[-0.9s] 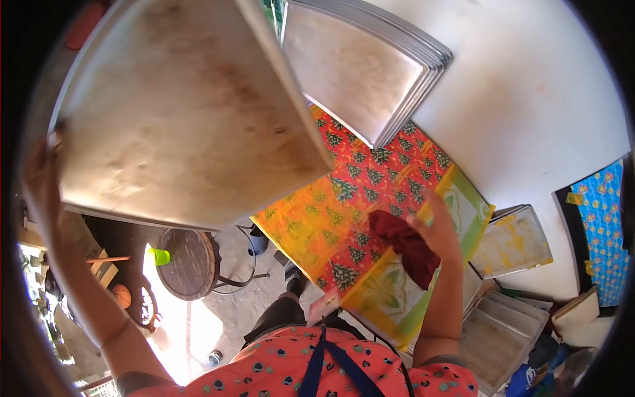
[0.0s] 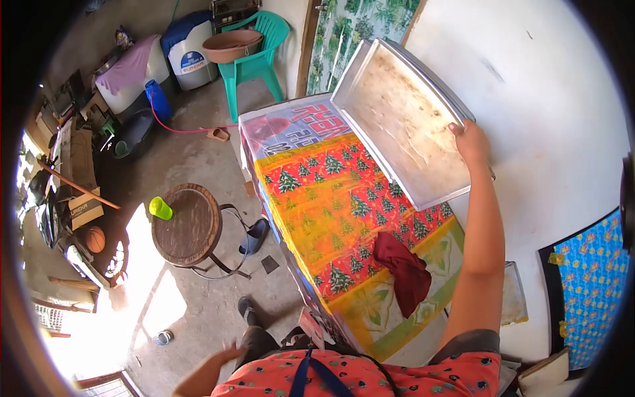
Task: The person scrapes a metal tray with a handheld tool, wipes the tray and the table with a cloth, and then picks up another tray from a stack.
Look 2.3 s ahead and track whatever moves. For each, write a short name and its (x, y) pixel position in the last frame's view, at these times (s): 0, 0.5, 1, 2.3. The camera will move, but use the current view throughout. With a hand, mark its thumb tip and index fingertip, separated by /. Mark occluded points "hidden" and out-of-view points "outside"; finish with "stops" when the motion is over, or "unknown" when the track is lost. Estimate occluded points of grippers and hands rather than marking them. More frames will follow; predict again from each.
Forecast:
stained metal baking tray: (407, 124) (383, 109) (368, 108) hidden
left hand: (247, 343)/(235, 335) (233, 331)/(231, 336) (222, 339)/(236, 344) (226, 321)/(223, 314)
right hand: (452, 124)/(462, 123) (423, 96)/(435, 94) (359, 102)/(365, 104) (271, 268)/(279, 261)

